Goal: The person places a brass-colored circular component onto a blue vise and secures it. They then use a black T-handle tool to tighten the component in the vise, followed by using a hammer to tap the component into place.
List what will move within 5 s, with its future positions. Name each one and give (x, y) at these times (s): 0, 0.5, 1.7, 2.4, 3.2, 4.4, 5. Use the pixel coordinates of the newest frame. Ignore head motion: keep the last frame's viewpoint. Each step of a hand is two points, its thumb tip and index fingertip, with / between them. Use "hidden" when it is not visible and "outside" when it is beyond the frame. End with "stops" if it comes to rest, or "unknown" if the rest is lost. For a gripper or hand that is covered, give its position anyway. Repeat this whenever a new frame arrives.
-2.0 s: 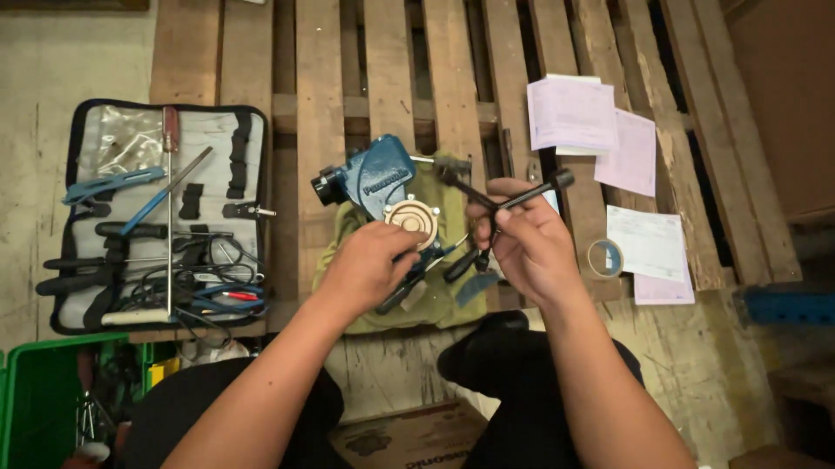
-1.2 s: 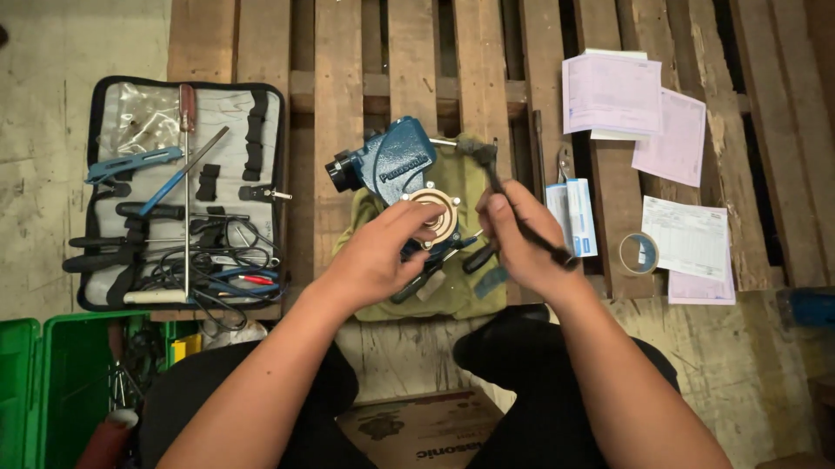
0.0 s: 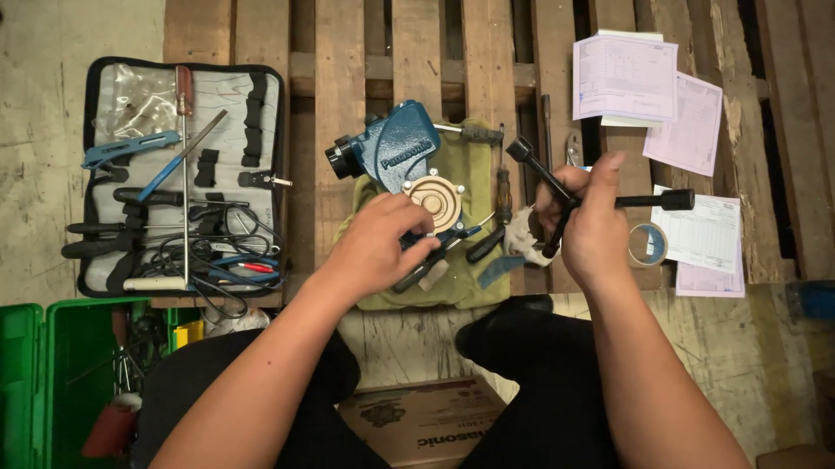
black Y-shaped socket wrench: (574, 202) (576, 203) (521, 208) (473, 233) (487, 226) (512, 203) (481, 221)
left hand: (432, 243)/(433, 232) (428, 245)/(435, 235) (404, 208)/(410, 198) (428, 226)/(436, 214) (436, 254)/(429, 177) (428, 232)/(427, 172) (420, 238)/(422, 182)
right hand: (621, 155)/(533, 205) (623, 155)/(536, 207) (472, 208)/(499, 204) (434, 231)/(429, 212) (448, 226)/(449, 210) (474, 192)/(476, 184) (443, 220)/(446, 204)

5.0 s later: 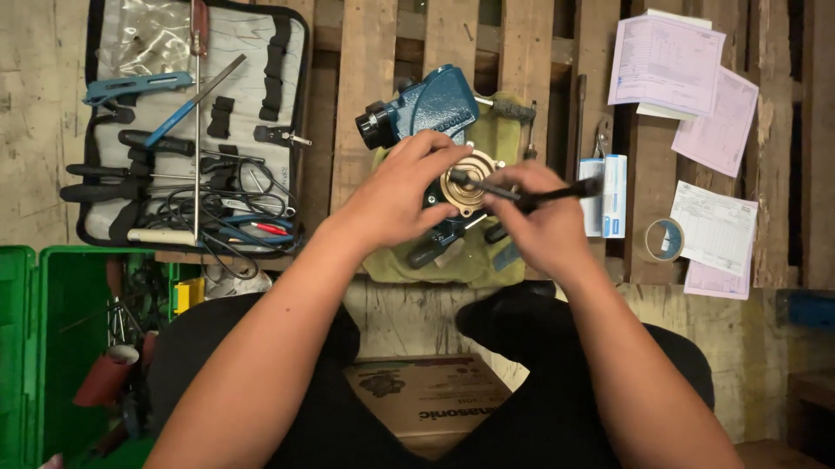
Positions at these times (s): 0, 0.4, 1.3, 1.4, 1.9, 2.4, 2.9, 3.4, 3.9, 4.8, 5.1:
black Y-shaped socket wrench: (524, 202) (493, 214) (424, 81) (427, 86) (429, 92) stops
left hand: (457, 215)/(466, 155) (454, 217)/(452, 199) (385, 108)/(383, 108) (392, 113)/(386, 114) (397, 115)/(387, 117) (400, 118)/(387, 121) stops
right hand: (484, 198)/(489, 181) (473, 220)/(474, 207) (467, 215)/(463, 207) (466, 216)/(461, 207) (465, 218)/(464, 211) (462, 216)/(466, 206) (463, 220)/(460, 213) (462, 219)/(463, 210) stops

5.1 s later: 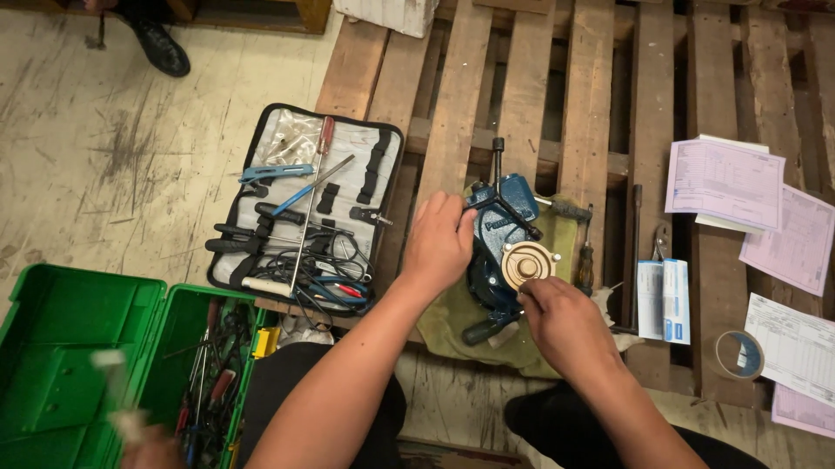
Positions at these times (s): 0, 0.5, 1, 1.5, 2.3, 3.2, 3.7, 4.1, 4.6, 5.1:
black Y-shaped socket wrench: (497, 198) (496, 196) (496, 195) (520, 196) (555, 238) (571, 255) (562, 269) (557, 278) (541, 287) (548, 288)
left hand: (474, 214)/(462, 218) (473, 213)/(462, 217) (474, 211)/(462, 219) (485, 212)/(480, 210) (514, 244)/(508, 238) (527, 278)/(530, 266) (515, 281)/(525, 277) (512, 291)/(528, 282) (525, 307)/(530, 288) (529, 297)/(539, 286)
right hand: (521, 300)/(524, 290) (513, 293)/(535, 303) (517, 295)/(540, 301) (517, 300)/(531, 300) (583, 271)/(593, 256) (560, 272)/(567, 274) (557, 275)/(546, 262) (549, 282)/(540, 266) (540, 294)/(535, 280) (529, 294)/(540, 276)

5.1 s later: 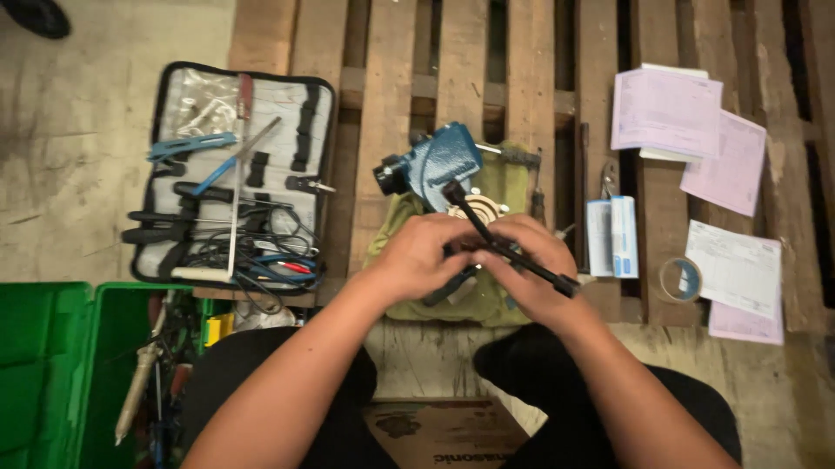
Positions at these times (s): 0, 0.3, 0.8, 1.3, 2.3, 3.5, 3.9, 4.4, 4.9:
left hand: (475, 255)/(484, 242) (490, 260)/(488, 245) (475, 261)/(485, 250) (473, 259)/(482, 240) (479, 257)/(469, 264) (484, 260)/(477, 270) (491, 259)/(487, 253) (477, 255)/(481, 254) (477, 256)/(495, 231)
right hand: (473, 253)/(483, 233) (477, 257)/(478, 253) (479, 262)/(472, 227) (473, 259)/(483, 239) (478, 251)/(487, 234) (483, 255)/(483, 239) (544, 224)/(549, 159) (564, 232)/(563, 234) (418, 215)/(429, 223)

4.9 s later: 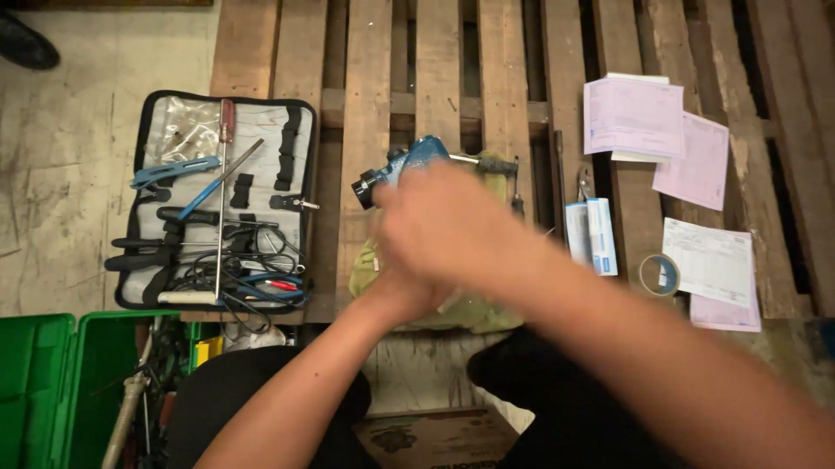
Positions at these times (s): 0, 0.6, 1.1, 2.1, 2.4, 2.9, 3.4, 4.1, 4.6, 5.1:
black Y-shaped socket wrench: (473, 256) (477, 269) (486, 254) (455, 186) (437, 184) (437, 184) (437, 184) (485, 205) (417, 183) (429, 193)
left hand: (457, 260)/(472, 235) (470, 264)/(480, 250) (476, 264)/(481, 250) (442, 208)/(445, 188) (435, 207)/(441, 192) (435, 216)/(454, 220) (442, 208)/(442, 199) (443, 213)/(456, 197) (427, 196)/(433, 189) (428, 223)/(451, 189)
right hand: (394, 223)/(406, 229) (431, 353)/(473, 335) (474, 174)/(489, 186) (448, 97)/(456, 126) (476, 124)/(510, 169) (363, 182)/(353, 137) (462, 257)/(429, 194) (507, 122)/(515, 158) (416, 77)/(449, 120) (394, 237)/(439, 230)

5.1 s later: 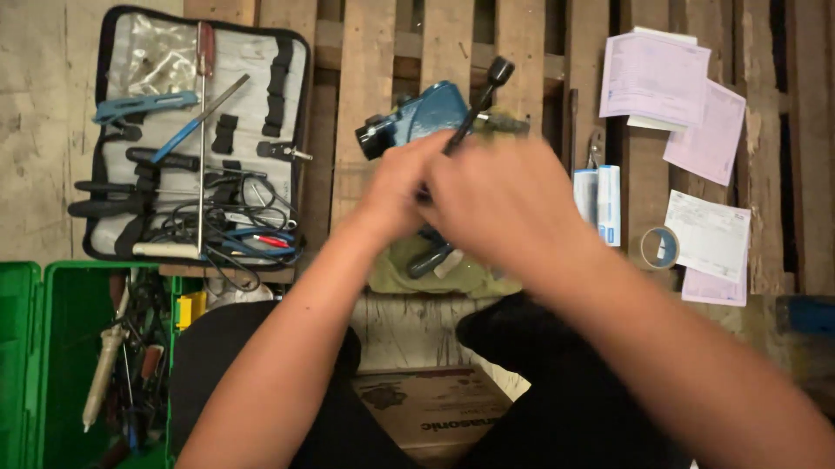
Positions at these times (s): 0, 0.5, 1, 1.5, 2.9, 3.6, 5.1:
black Y-shaped socket wrench: (450, 146) (469, 151) (456, 142) (481, 124) (513, 174) (512, 179) (514, 183)
left hand: (443, 181)/(471, 143) (454, 168)/(463, 162) (448, 160)/(456, 148) (393, 153)/(423, 114) (455, 236)/(448, 169) (494, 195)/(494, 177) (487, 197)/(492, 191)
right hand: (412, 193)/(463, 189) (486, 71)/(470, 57) (489, 167)/(494, 163) (482, 111)/(484, 118) (494, 190)/(512, 165) (557, 147)/(497, 87) (534, 201)/(504, 151)

